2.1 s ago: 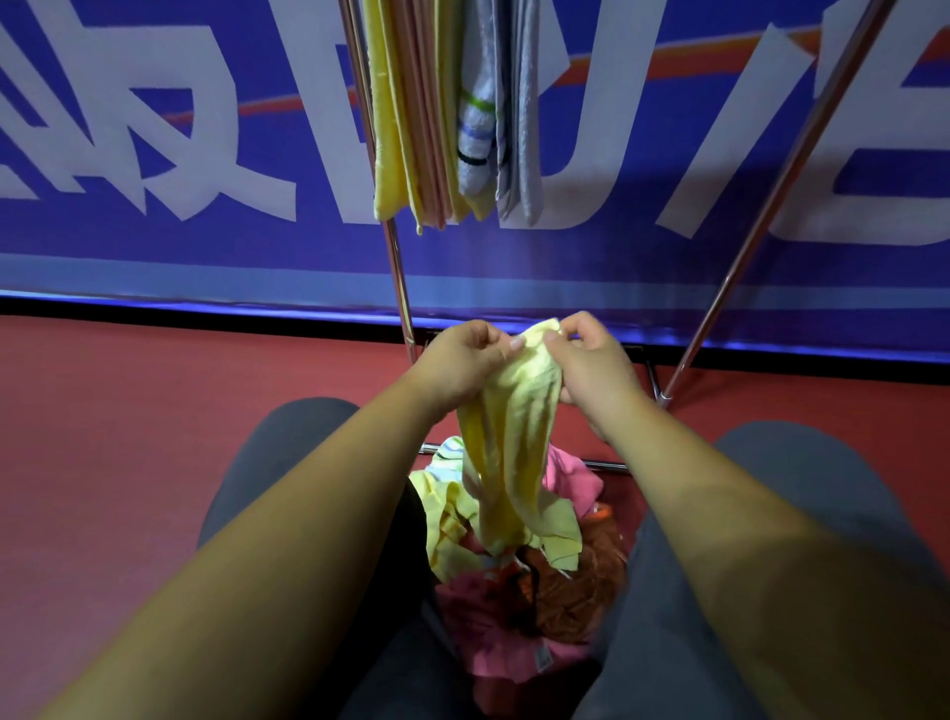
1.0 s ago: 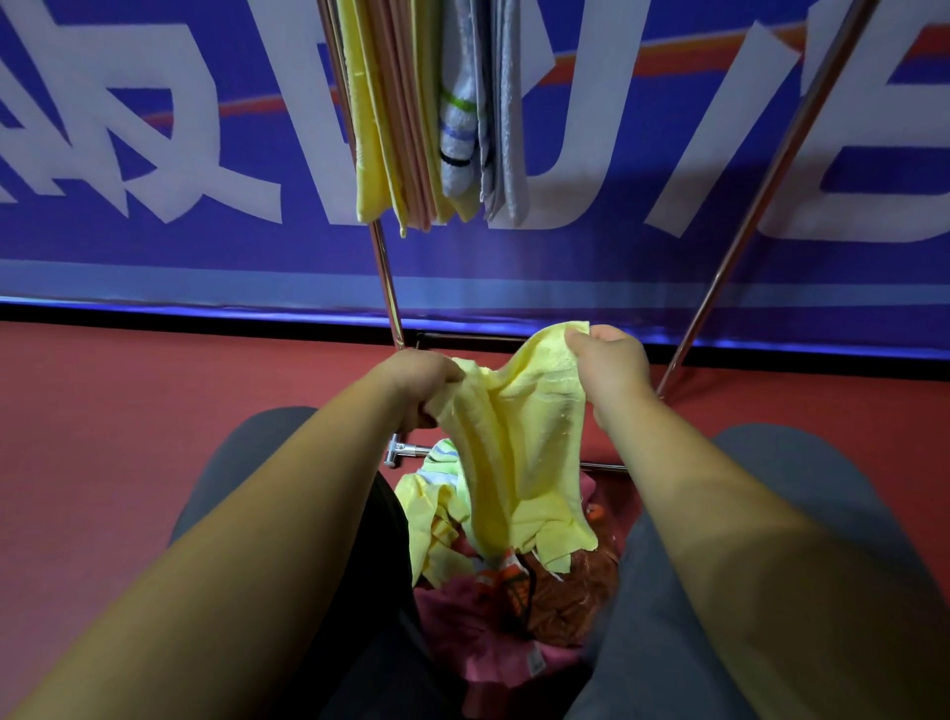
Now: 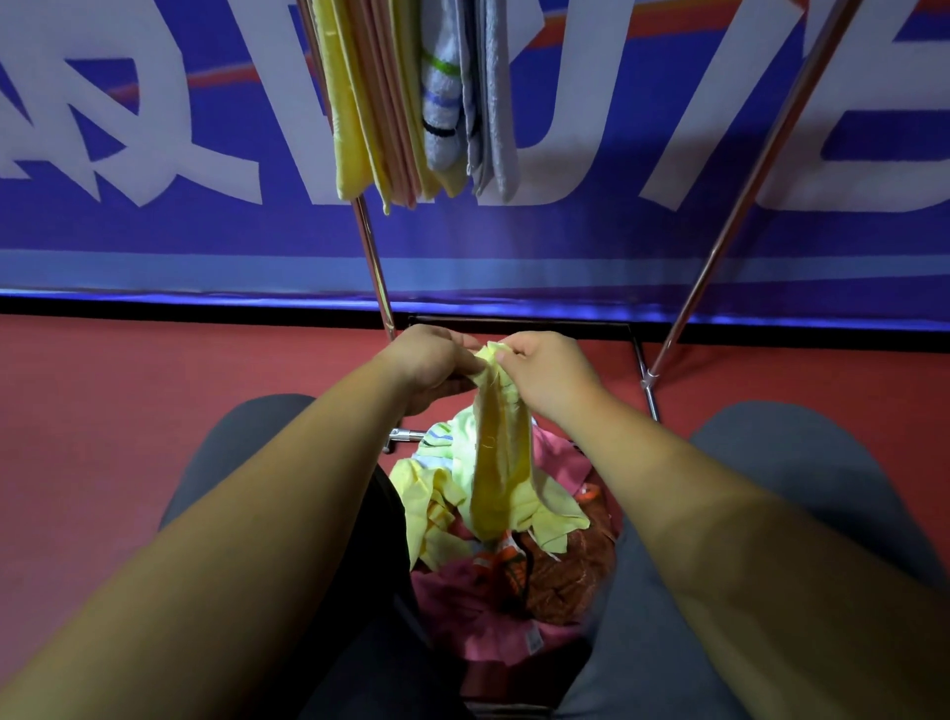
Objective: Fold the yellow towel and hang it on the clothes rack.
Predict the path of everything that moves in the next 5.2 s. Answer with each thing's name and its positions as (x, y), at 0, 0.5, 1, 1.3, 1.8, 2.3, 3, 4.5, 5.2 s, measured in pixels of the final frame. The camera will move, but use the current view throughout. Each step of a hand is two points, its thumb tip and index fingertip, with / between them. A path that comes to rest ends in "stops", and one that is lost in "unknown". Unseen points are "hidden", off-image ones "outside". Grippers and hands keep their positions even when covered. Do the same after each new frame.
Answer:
yellow towel: (500, 450) (499, 455) (497, 451) (492, 456) (515, 378) (501, 240) (513, 123) (510, 240) (524, 160)
left hand: (479, 371)/(479, 355) (484, 370)/(486, 346) (489, 361)/(478, 338) (493, 332)/(488, 328) (519, 294)/(506, 298) outside unknown
right hand: (499, 349)/(495, 363) (500, 356)/(496, 377) (489, 374)/(482, 369) (490, 364)/(503, 380) (521, 231)/(537, 261) outside unknown

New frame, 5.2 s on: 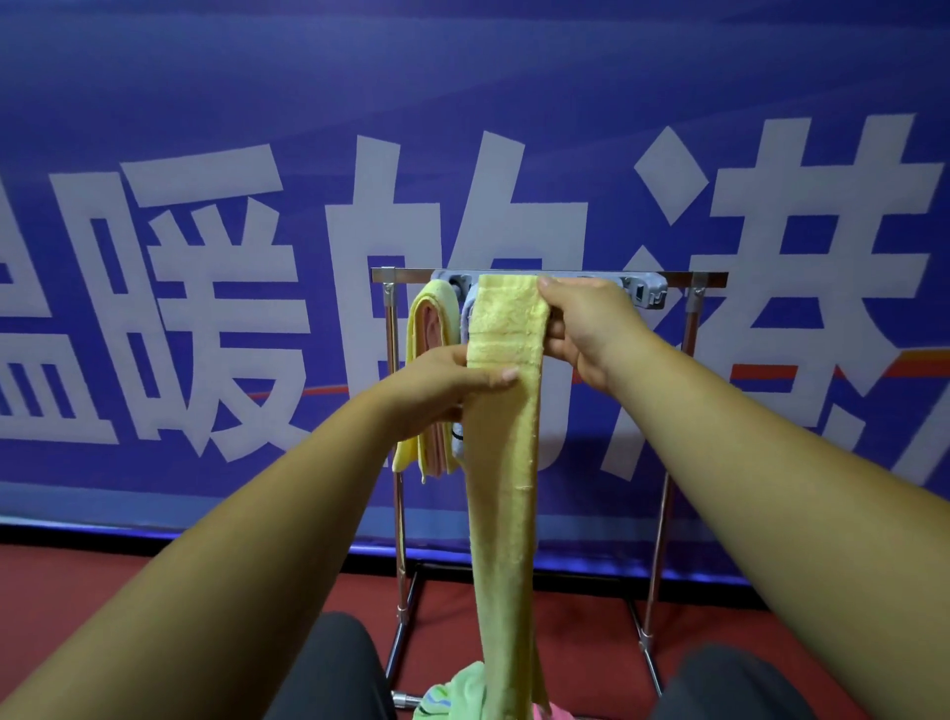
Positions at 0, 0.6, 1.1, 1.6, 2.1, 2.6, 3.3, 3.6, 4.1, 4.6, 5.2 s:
yellow towel: (503, 482) (516, 494) (508, 466) (512, 488) (502, 436) (485, 433) (503, 309) (527, 334) (532, 362) (510, 373) (500, 340)
left hand: (519, 376)/(514, 371) (501, 319)/(502, 325) (493, 309)/(482, 323) (494, 434)/(497, 439) (491, 401)/(494, 408) (495, 337)/(497, 336) (440, 320)/(443, 319) (453, 271)/(446, 263) (474, 298)/(474, 273) (463, 289)/(458, 278) (474, 313)/(466, 288)
right hand: (541, 286)/(525, 293) (554, 318)/(504, 356) (519, 395)/(494, 386) (551, 408)/(541, 362) (553, 357)/(553, 318) (537, 357)/(547, 366) (536, 298)/(522, 300) (532, 271)/(533, 275) (519, 290)/(516, 288) (511, 295)/(513, 296) (500, 346)/(503, 344)

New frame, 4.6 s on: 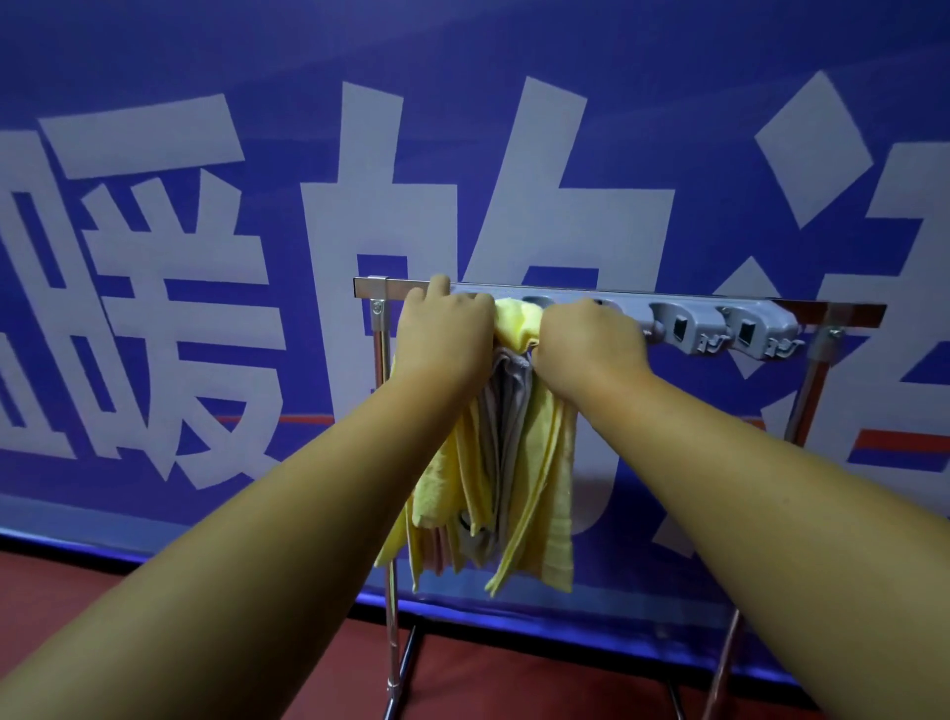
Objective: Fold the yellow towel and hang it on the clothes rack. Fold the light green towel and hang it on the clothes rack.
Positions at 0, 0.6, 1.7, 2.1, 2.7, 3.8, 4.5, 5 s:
yellow towel: (543, 430) (515, 389) (517, 437) (526, 443) (541, 456) (523, 616) stops
left hand: (482, 327)/(475, 306) (497, 364)/(487, 322) (438, 487)/(448, 490) (457, 528)/(465, 515) (457, 534)/(460, 532) outside outside outside
right hand: (557, 339)/(559, 338) (534, 412)/(539, 407) (501, 475)/(501, 466) (513, 475)/(504, 475) (531, 481)/(516, 486) (523, 702)/(518, 701) outside outside

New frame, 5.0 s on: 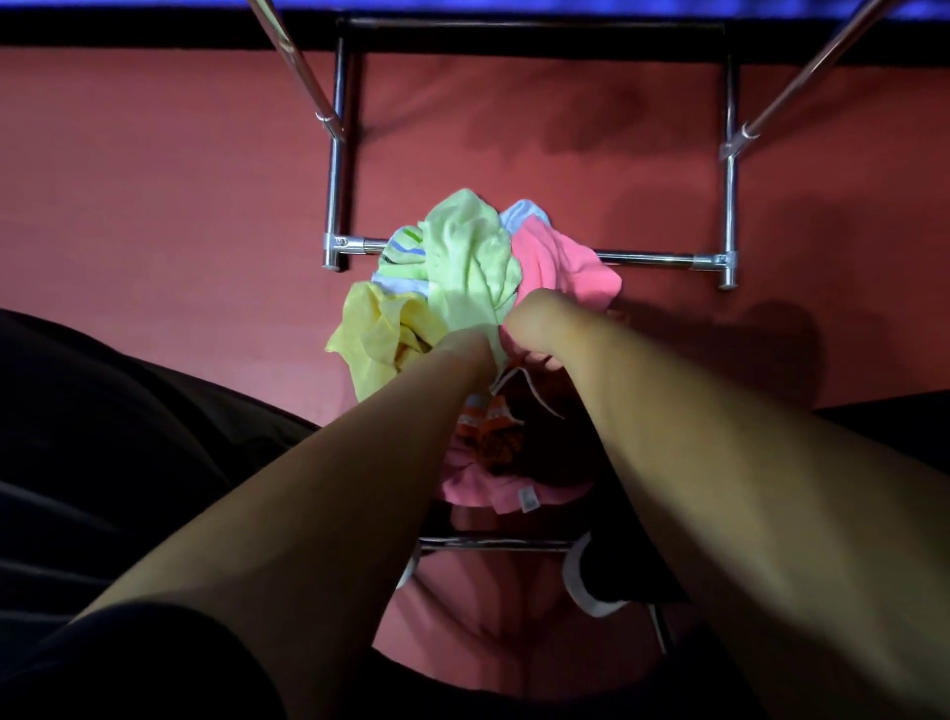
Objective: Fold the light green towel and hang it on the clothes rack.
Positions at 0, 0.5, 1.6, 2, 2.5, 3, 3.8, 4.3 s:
light green towel with striped end: (465, 267) (463, 280) (461, 229) (469, 348) (358, 536) (357, 399) (401, 459) (490, 481)
left hand: (494, 356)/(488, 346) (473, 413)/(461, 411) (457, 122)/(492, 82) outside unknown
right hand: (516, 333)/(516, 339) (522, 351)/(520, 351) outside/(459, 68) unknown

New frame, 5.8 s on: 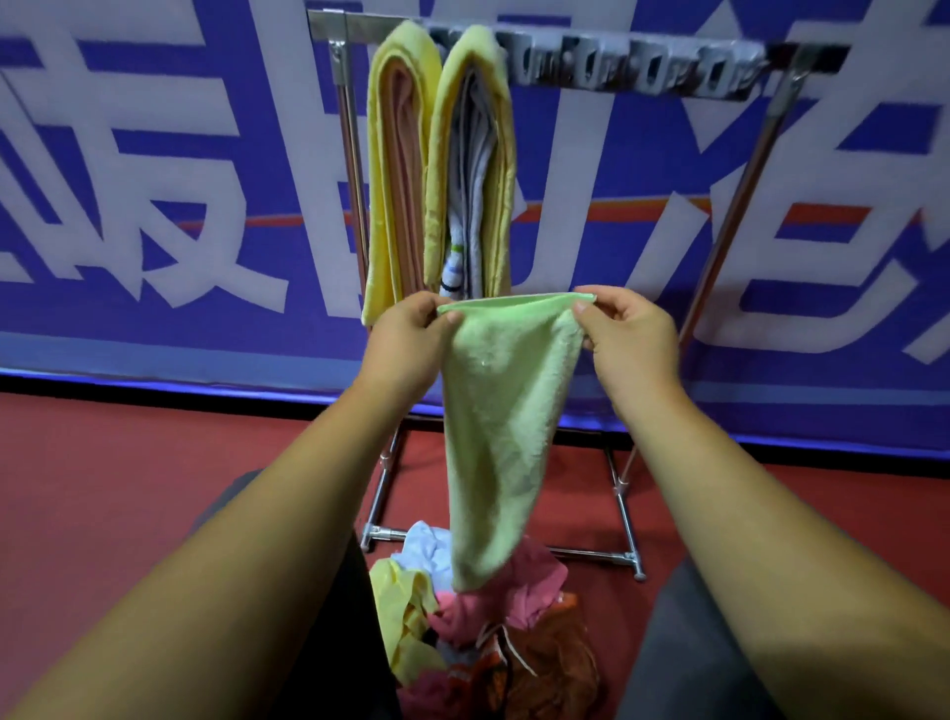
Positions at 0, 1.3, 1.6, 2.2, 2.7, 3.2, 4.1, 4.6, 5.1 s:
light green towel with striped end: (502, 423) (496, 350) (492, 369) (496, 284) (500, 378) (512, 384) (516, 403) (507, 439) (506, 425)
left hand: (455, 313)/(458, 322) (481, 88)/(484, 115) (502, 134)/(528, 144) (535, 134)/(495, 137) (521, 156)/(519, 197) (478, 254)/(491, 275) (535, 440)/(514, 434) (501, 394)/(501, 387) (488, 380)/(482, 381)
right hand: (578, 308)/(575, 296) (557, 103)/(534, 108) (530, 103)/(522, 93) (563, 73)/(547, 72) (565, 177)/(512, 230) (512, 357)/(537, 290) (541, 396)/(535, 356) (526, 420)/(540, 420) (562, 372)/(548, 327)

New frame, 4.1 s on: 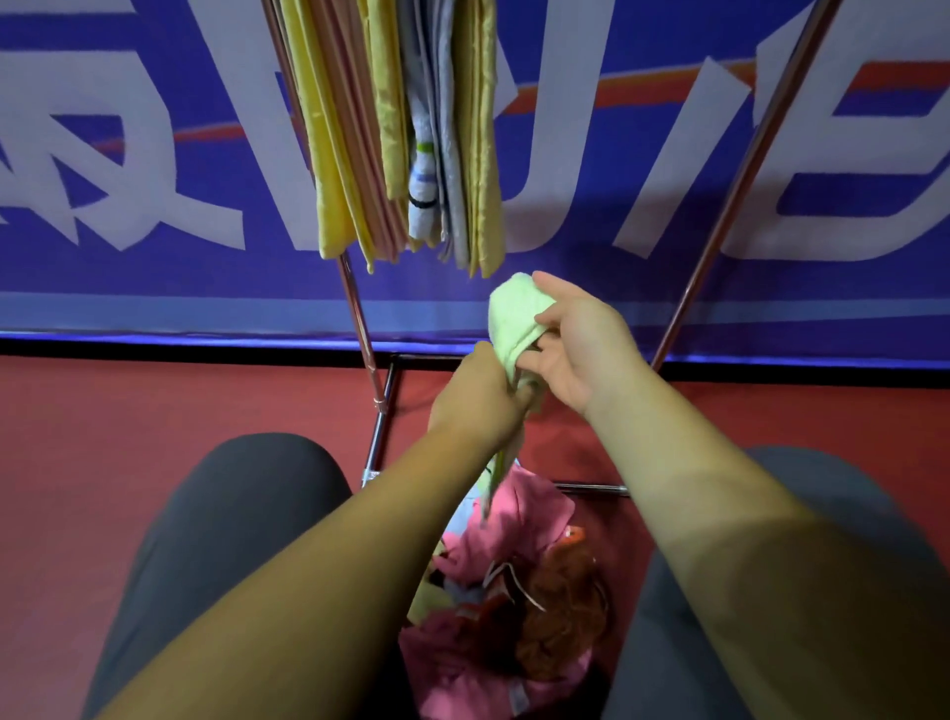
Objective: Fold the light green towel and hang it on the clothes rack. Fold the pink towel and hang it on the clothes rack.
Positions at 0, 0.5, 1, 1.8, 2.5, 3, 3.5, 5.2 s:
light green towel with striped end: (512, 341) (503, 385) (501, 370) (559, 20) (560, 25) (547, 22) (533, 39) hidden
left hand: (536, 385)/(512, 378) (493, 332)/(492, 324) (476, 316)/(468, 318) outside outside outside (511, 141)/(502, 171) (497, 509)/(496, 522)
right hand: (543, 332)/(533, 283) (525, 361)/(542, 359) (568, 301)/(548, 243) outside outside outside (545, 149)/(549, 152) (533, 533)/(535, 543)

